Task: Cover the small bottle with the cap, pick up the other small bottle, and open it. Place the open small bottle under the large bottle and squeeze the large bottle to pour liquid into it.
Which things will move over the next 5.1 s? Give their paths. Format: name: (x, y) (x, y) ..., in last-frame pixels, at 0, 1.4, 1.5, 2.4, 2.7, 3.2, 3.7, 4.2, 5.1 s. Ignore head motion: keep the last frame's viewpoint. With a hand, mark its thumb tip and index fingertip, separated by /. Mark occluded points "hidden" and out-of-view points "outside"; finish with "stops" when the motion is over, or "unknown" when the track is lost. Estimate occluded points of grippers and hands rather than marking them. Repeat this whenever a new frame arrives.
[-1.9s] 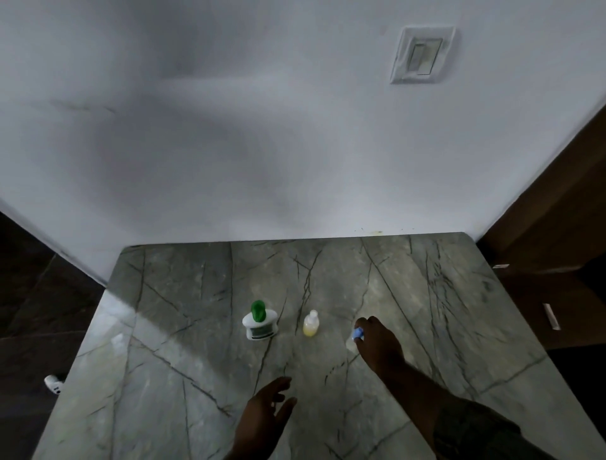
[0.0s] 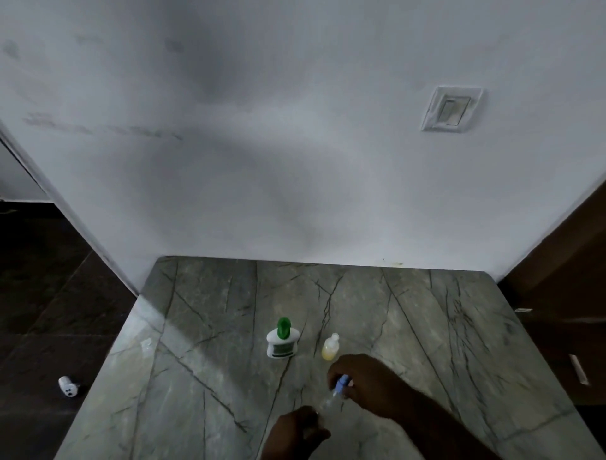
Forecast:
small clear plastic bottle: (327, 405) (289, 398) (288, 398) (280, 401) (283, 374) (283, 355) (282, 356) (281, 353) (279, 352)
blue spray cap with dip tube: (341, 384) (327, 369) (327, 371) (323, 368) (325, 368) stops
left hand: (334, 418)/(317, 410) (302, 415)/(296, 406) (300, 416)/(294, 406) (293, 417)/(287, 410) (295, 385)/(291, 387) (292, 356)/(290, 365) (288, 359)/(291, 363) (285, 361)/(289, 359) (284, 356)/(289, 363)
right hand: (338, 391)/(331, 385) (330, 374)/(323, 376) (328, 377)/(331, 372) (323, 369)/(337, 369) (309, 340)/(307, 338) (285, 324)/(282, 319) (286, 323)/(285, 319) (285, 323)/(280, 319) (280, 326)/(285, 322)

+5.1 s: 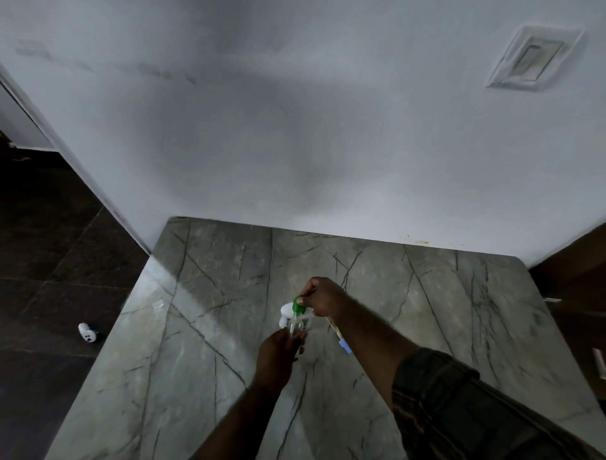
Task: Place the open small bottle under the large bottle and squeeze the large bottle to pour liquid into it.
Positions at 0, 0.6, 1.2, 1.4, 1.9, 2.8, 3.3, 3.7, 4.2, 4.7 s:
left hand: (300, 333)/(305, 340) (303, 335)/(302, 339) (306, 341)/(301, 333) (306, 340)/(301, 331) (304, 341)/(300, 335) (304, 340)/(301, 328) (302, 343)/(300, 336) (304, 345)/(301, 335) stops

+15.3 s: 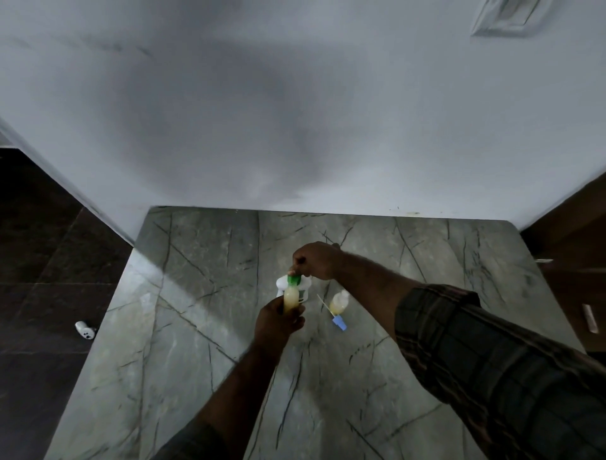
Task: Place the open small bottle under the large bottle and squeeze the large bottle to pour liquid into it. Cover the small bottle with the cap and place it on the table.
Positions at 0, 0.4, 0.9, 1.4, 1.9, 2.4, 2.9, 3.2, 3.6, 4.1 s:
small clear plastic bottle: (291, 300) (290, 299) (291, 300) (285, 313) (294, 319) (328, 316) (333, 318) (332, 320) (335, 329) (338, 327)
blue spray cap with dip tube: (339, 322) (339, 322) (339, 322) (338, 319) (381, 351) (437, 299) (401, 287) (373, 307) (359, 333) (359, 326)
left hand: (299, 307)/(298, 300) (299, 307)/(297, 298) (300, 311)/(300, 302) (294, 323)/(292, 313) (306, 334)/(302, 321) (344, 336)/(337, 317) (349, 338)/(341, 314) (346, 341)/(337, 313) (346, 349)/(340, 321) (346, 348)/(345, 326)
right hand: (290, 271)/(302, 272) (293, 269)/(303, 272) (374, 315)/(374, 320) (334, 319)/(338, 317) (367, 353)/(371, 353) (407, 292)/(408, 284) (378, 279)/(378, 269) (355, 298)/(352, 284) (346, 319)/(331, 308) (344, 322)/(337, 312)

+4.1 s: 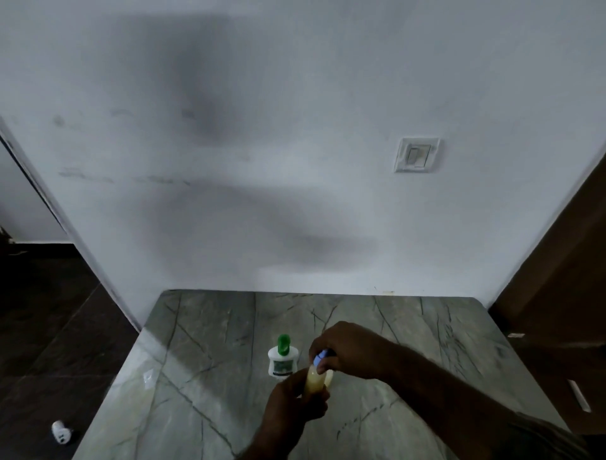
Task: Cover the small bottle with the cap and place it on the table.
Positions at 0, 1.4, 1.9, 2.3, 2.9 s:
small clear plastic bottle: (315, 379) hidden (323, 371) (331, 366) (353, 374)
blue spray cap with dip tube: (320, 359) (331, 354) (334, 347) (341, 349) (359, 364)
right hand: (315, 367)/(311, 361) (317, 362)/(333, 351) (321, 359)/(334, 345) (325, 371)/(328, 365) (347, 377)/(353, 368)

